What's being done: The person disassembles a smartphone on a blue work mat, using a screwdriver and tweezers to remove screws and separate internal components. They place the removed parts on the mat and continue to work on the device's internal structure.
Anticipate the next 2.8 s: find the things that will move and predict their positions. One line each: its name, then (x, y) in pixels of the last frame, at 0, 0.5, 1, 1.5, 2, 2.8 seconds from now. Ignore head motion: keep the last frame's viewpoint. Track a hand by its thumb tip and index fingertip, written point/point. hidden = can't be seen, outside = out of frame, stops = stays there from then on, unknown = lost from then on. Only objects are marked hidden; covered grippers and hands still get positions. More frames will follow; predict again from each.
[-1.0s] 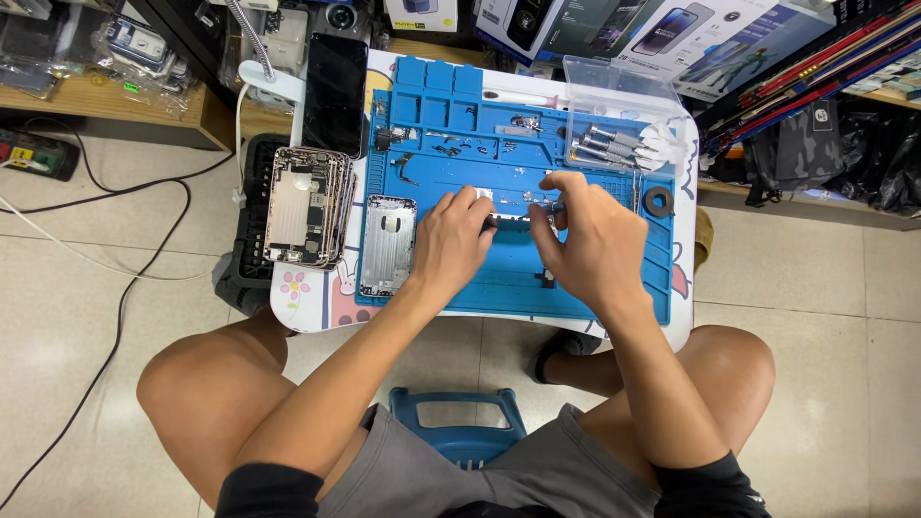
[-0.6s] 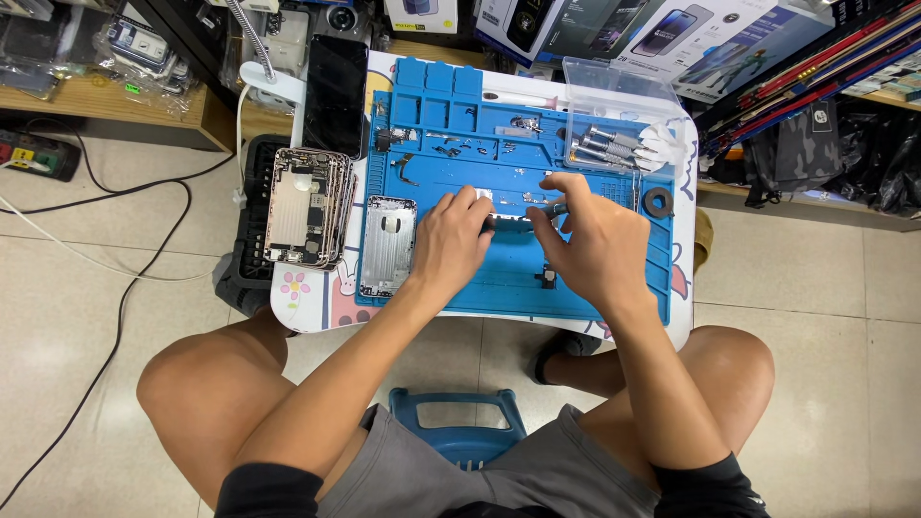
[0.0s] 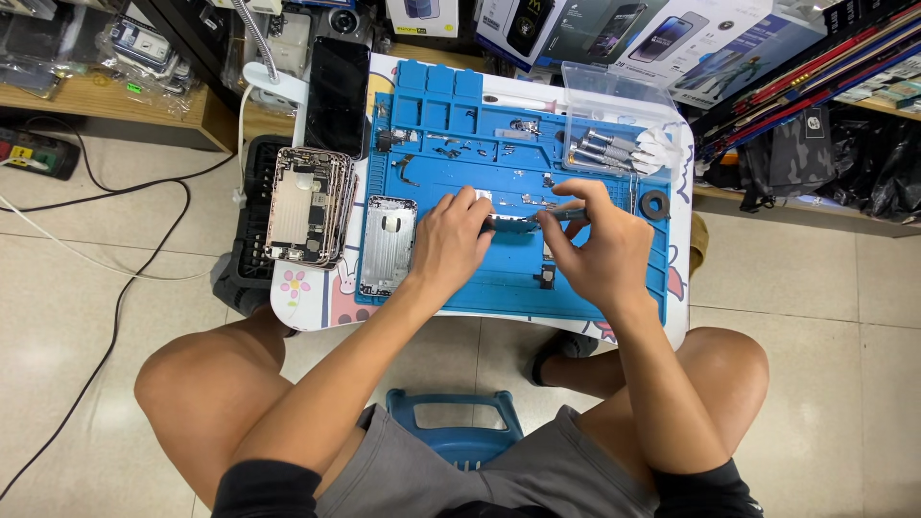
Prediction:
small precision screwdriver: (561, 213) (567, 241) (550, 244) (547, 248) stops
left hand: (487, 236)/(487, 223) (493, 241)/(491, 216) (495, 246)/(493, 213) (496, 246)/(492, 213) stops
right hand: (540, 214)/(554, 194) (550, 237)/(560, 225) (539, 239)/(548, 232) (534, 243)/(543, 235) (536, 253)/(539, 237) (534, 256)/(537, 243)

